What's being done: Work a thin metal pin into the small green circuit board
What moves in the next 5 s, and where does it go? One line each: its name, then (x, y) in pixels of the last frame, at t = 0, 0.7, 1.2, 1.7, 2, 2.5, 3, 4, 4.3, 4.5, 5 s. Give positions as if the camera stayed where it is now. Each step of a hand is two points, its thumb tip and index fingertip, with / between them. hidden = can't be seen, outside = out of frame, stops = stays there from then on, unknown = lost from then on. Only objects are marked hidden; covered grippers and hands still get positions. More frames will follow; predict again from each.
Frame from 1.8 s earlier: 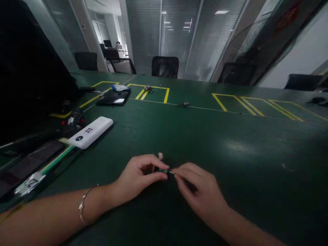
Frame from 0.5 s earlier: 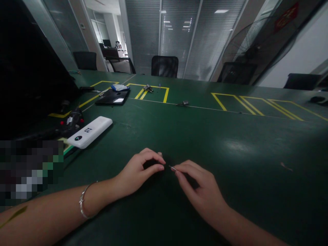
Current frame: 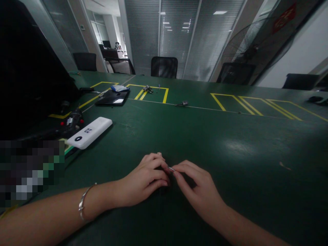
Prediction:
small green circuit board in black casing: hidden (160, 181) (162, 182) (167, 177) (166, 178) (166, 175) (164, 175) (159, 169) (159, 170) stops
thin metal pin: (172, 169) (167, 172) (166, 176) (175, 180) (173, 182) (172, 186) (168, 190) (171, 169) (170, 172) stops
left hand: (167, 184)/(171, 189) (172, 208)/(159, 177) (167, 190)/(165, 175) (170, 197)/(169, 170) (170, 197)/(169, 171) (169, 182)/(172, 171) (166, 181)/(172, 169) (162, 173)/(172, 165) (163, 175)/(167, 168) (164, 176)/(169, 170) (166, 177)/(170, 170)
right hand: (176, 173)/(168, 175) (171, 189)/(165, 178) (172, 186)/(168, 181) (171, 184)/(170, 177) (172, 184)/(167, 178) (171, 185)/(167, 177) (170, 187)/(164, 175) (177, 174)/(171, 177) (175, 175)/(170, 179) stops

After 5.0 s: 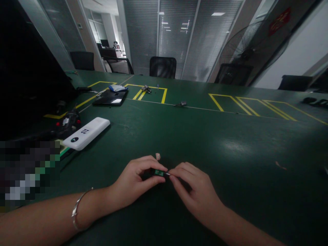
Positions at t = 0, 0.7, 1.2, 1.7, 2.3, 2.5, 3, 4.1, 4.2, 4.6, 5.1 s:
left hand: (164, 179)/(168, 172) (165, 181)/(168, 173) (165, 181)/(169, 174) (164, 179)/(168, 170) (164, 178)/(168, 169) (163, 176)/(168, 164) (163, 176)/(171, 163) (163, 179)/(166, 169) (163, 179)/(166, 172) stops

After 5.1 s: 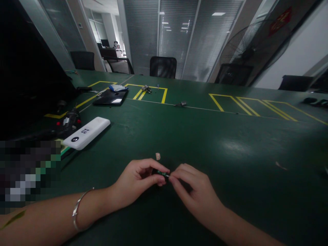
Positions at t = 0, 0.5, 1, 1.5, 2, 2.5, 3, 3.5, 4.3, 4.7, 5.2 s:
small green circuit board in black casing: (161, 174) (161, 179) (160, 185) (159, 190) (162, 177) (166, 179) (165, 178) (165, 177) (162, 174) (161, 172) (160, 167)
thin metal pin: (168, 176) (170, 169) (171, 171) (165, 183) (169, 174) (180, 177) (178, 178) (176, 182) (173, 176) (172, 169) (169, 171)
left hand: (165, 179)/(168, 172) (166, 195)/(170, 195) (171, 203)/(163, 183) (170, 209)/(161, 184) (163, 184)/(170, 172) (168, 192)/(174, 169) (169, 194)/(175, 168) (168, 184)/(176, 171) (161, 181)/(172, 169) (161, 181)/(170, 166) (160, 171)/(166, 155)
right hand: (172, 178)/(168, 186) (175, 173)/(172, 182) (174, 177)/(169, 177) (171, 195)/(164, 188) (173, 186)/(168, 180) (171, 184)/(168, 177) (170, 183)/(167, 177) (168, 185)/(166, 179) (170, 184)/(165, 175) (175, 174)/(167, 175) (173, 176)/(163, 168)

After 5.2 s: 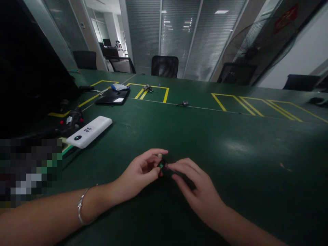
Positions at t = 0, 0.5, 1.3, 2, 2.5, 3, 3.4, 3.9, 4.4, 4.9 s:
left hand: (163, 170)/(169, 155) (162, 165)/(170, 162) (163, 173)/(170, 165) (166, 177)/(170, 166) (165, 174)/(169, 164) (165, 171)/(168, 158) (166, 173)/(169, 160) (166, 176)/(163, 163) (165, 177)/(169, 164) (165, 177)/(168, 169)
right hand: (176, 176)/(166, 168) (178, 174)/(167, 167) (177, 175)/(167, 171) (178, 175)/(167, 173) (177, 176)/(167, 172) (177, 176)/(168, 171) (176, 177)/(167, 173) (176, 176)/(166, 174) (176, 173)/(166, 171) (177, 175)/(167, 175)

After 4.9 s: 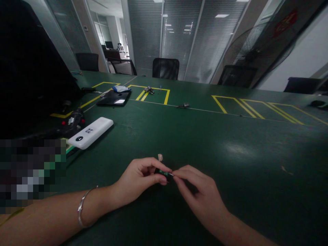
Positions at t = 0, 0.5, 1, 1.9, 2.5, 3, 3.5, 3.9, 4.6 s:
small green circuit board in black casing: (163, 173) (163, 172) hidden hidden (165, 189) (164, 173) (169, 178) stops
thin metal pin: (171, 174) (170, 175) (172, 171) (167, 173) (171, 177) (181, 167) (180, 171) (180, 172) (183, 172)
left hand: (166, 180)/(169, 172) (167, 178)/(170, 172) (168, 193)/(174, 196) (172, 219)/(166, 187) (165, 198)/(176, 186) (164, 168)/(168, 168) (168, 178)/(174, 169) (171, 188)/(177, 165) (171, 189)/(178, 164)
right hand: (177, 178)/(168, 178) (176, 179)/(169, 182) (178, 176)/(172, 177) (180, 201)/(170, 185) (175, 194)/(174, 189) (176, 177)/(173, 179) (176, 183)/(173, 181) (176, 181)/(173, 180) (180, 182)/(177, 187)

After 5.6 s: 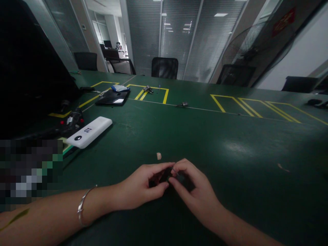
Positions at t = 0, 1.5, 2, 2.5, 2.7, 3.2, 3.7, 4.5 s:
small green circuit board in black casing: (166, 176) (164, 161) hidden hidden hidden hidden hidden hidden
thin metal pin: (175, 172) (169, 162) (170, 168) (171, 173) (171, 172) hidden hidden hidden
left hand: (169, 187)/(179, 168) (162, 163)/(170, 159) (163, 173)/(171, 168) (164, 178)/(172, 176) (165, 178)/(173, 176) (164, 180)/(172, 177) (164, 181)/(172, 179) (162, 177)/(172, 176)
right hand: (173, 179)/(172, 178) (176, 169)/(167, 163) (174, 170)/(169, 174) (173, 173)/(174, 183) (173, 173)/(174, 183) (172, 174)/(173, 184) (172, 174)/(173, 186) (170, 175)/(171, 185)

